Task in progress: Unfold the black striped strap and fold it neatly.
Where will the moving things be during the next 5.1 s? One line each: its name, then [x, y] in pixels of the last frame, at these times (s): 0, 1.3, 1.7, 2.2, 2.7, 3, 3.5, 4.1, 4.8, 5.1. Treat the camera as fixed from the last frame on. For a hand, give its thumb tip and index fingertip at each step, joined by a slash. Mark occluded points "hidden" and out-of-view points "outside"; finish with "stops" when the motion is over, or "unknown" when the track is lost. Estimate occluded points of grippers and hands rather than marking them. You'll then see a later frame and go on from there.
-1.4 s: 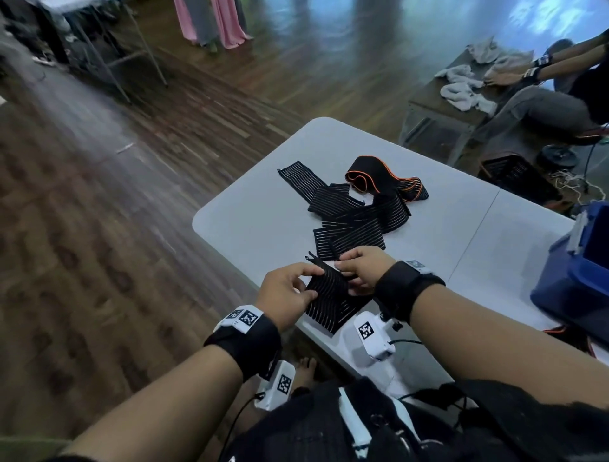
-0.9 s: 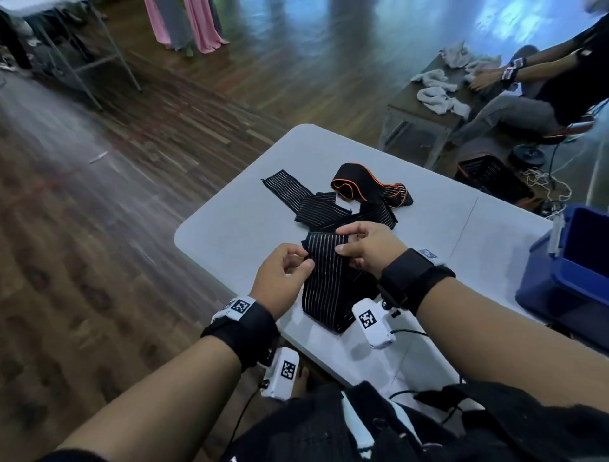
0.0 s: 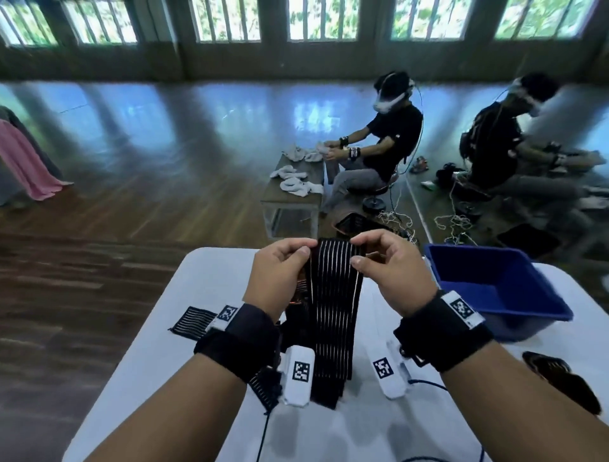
black striped strap: [333, 319] [428, 308] [474, 299] [436, 288] [414, 353] [399, 356] [389, 355] [392, 360] [398, 375] [398, 376]
left hand: [306, 251]/[317, 246] [412, 247]/[421, 223] [461, 276]/[470, 229] [434, 254]/[423, 207] [389, 265]/[391, 245] [377, 276]/[387, 261] [364, 283]/[360, 268] outside/[391, 438] [387, 452]/[380, 446] [385, 451]/[385, 449]
right hand: [353, 262]/[352, 246] [442, 247]/[455, 236] [493, 216]/[507, 200] [437, 387]/[428, 355] [449, 439]/[434, 416] outside/[423, 434] outside/[424, 418] outside/[420, 446] [426, 456]/[421, 434] [422, 450]/[424, 441]

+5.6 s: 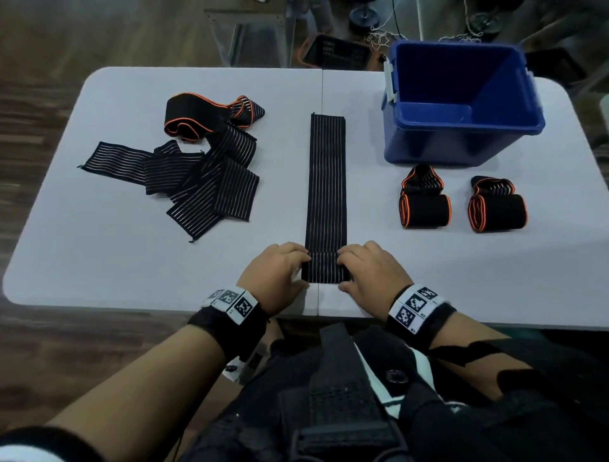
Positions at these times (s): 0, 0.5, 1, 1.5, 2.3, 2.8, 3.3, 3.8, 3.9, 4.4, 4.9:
black striped strap: [326, 198] [327, 199] [333, 205] [338, 201] [342, 221] [342, 221] [329, 229] [331, 224] [330, 220] [325, 225] [315, 222]
left hand: [307, 284]/[309, 257] [311, 251]/[305, 239] [308, 250]/[314, 241] [314, 251]/[314, 253] [324, 265]/[317, 241] [321, 270]/[323, 241] [322, 253]/[310, 241] [314, 261]/[314, 227] [315, 250]/[314, 225] [315, 229]/[302, 243] [312, 242]/[298, 209]
right hand: [340, 287]/[340, 265] [350, 247]/[354, 238] [344, 260]/[351, 239] [351, 257]/[358, 267] [338, 270]/[352, 241] [348, 279]/[354, 243] [358, 254]/[364, 240] [355, 259]/[352, 231] [354, 250]/[352, 229] [344, 230]/[357, 236] [319, 235]/[331, 220]

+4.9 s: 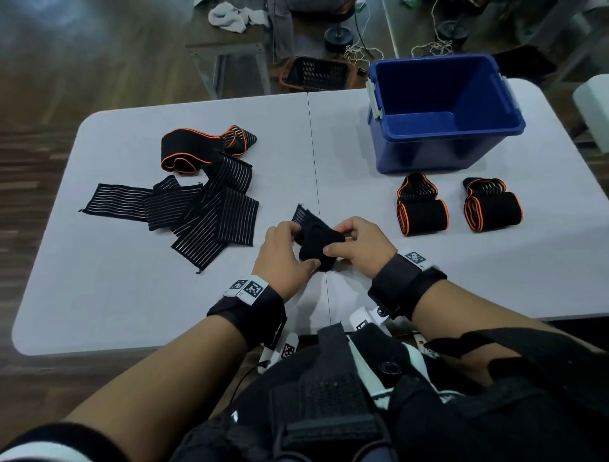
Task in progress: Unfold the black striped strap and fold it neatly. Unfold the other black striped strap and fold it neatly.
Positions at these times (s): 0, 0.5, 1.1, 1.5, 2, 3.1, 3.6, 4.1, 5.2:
black striped strap: [318, 240] [323, 253] [357, 259] [376, 236] [376, 233] [356, 230] stops
black striped strap: [220, 213] [220, 213] [220, 213] [220, 213] [220, 213] [211, 223] [196, 221] [201, 220] [191, 196]
left hand: [317, 261]/[299, 230] [320, 270]/[312, 242] [342, 260]/[331, 248] [357, 246]/[352, 229] [337, 242]/[333, 228] [170, 256]/[172, 247] [118, 255]/[118, 246] [127, 268]/[127, 261] [172, 183]/[172, 172]
right hand: [324, 253]/[333, 238] [332, 266]/[328, 240] [364, 263]/[376, 258] [390, 251]/[396, 237] [386, 230]/[389, 222] [222, 254]/[222, 219] [226, 246]/[215, 216] [246, 229]/[241, 220] [190, 193]/[188, 140]

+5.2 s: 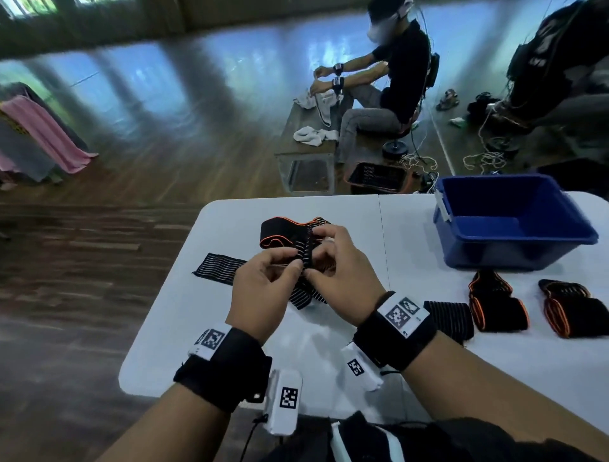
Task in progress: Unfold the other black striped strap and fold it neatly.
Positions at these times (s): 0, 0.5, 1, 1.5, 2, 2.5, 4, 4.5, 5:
black striped strap: [303, 271] [288, 272] [293, 263] [274, 189] [286, 178] [322, 159] [364, 298] stops
left hand: [299, 261]/[299, 253] [293, 249]/[289, 244] [290, 250]/[293, 238] [265, 137]/[275, 125] [251, 26]/outside [310, 137]/[316, 99] [355, 226]/[366, 214] [349, 296]/[349, 294] [348, 385]/[355, 367]
right hand: [306, 269]/[313, 232] [299, 270]/[306, 234] [312, 251]/[311, 240] [300, 169]/[301, 148] [299, 67]/[300, 35] [337, 78]/[338, 51] [363, 397]/[387, 357] [384, 395]/[395, 361] [399, 408]/[390, 368]

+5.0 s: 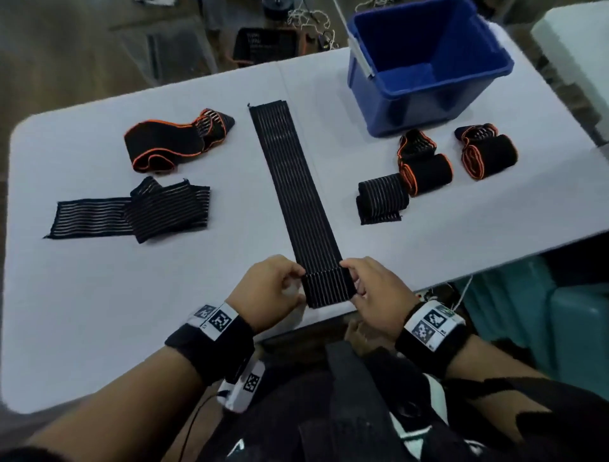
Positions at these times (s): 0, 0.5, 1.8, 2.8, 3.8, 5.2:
black striped strap: [302, 204] [296, 199] [299, 201] [299, 203] [308, 204] [311, 226]
left hand: [303, 296]/[305, 276] [312, 295]/[309, 285] [318, 293]/[304, 265] [306, 257]/[294, 254] [301, 247]/[300, 264] [306, 250]/[297, 254]
right hand: [356, 296]/[339, 263] [346, 285]/[339, 270] [343, 280]/[331, 259] [347, 247]/[336, 232] [328, 240]/[352, 260] [336, 239]/[354, 246]

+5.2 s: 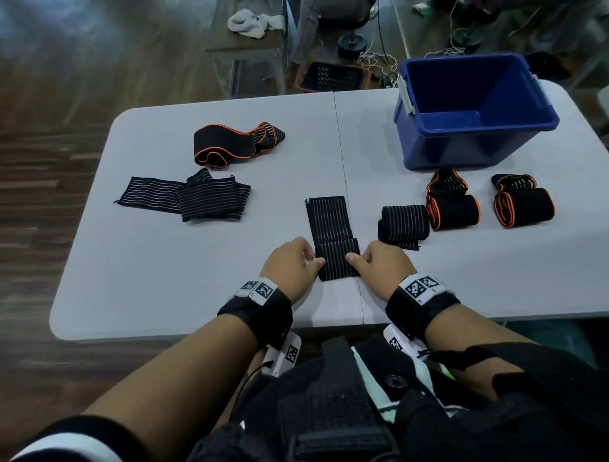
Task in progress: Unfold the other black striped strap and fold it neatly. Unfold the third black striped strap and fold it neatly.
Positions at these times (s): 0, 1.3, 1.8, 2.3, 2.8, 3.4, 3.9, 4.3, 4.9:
black striped strap: [332, 239] [347, 264] [442, 286] [527, 258] [520, 261] [527, 254] [527, 254] hidden hidden
black striped strap: [190, 196] [190, 196] [190, 196] [190, 196] [190, 196] [190, 196] [205, 201] [208, 202] [211, 213]
left hand: [320, 256]/[312, 258] [330, 257]/[324, 256] [398, 230]/[399, 209] [394, 238]/[396, 216] [385, 234]/[375, 209] [224, 236]/[210, 226] [194, 206]/[182, 201] [172, 204]/[172, 196] [136, 232]/[138, 226]
right hand: [350, 252]/[366, 263] [357, 260]/[374, 263] [471, 286]/[487, 296] [562, 259]/[571, 259] [559, 229]/[564, 229] [313, 206]/[321, 204] [274, 195]/[283, 195] [258, 182]/[266, 179] [264, 149]/[266, 151]

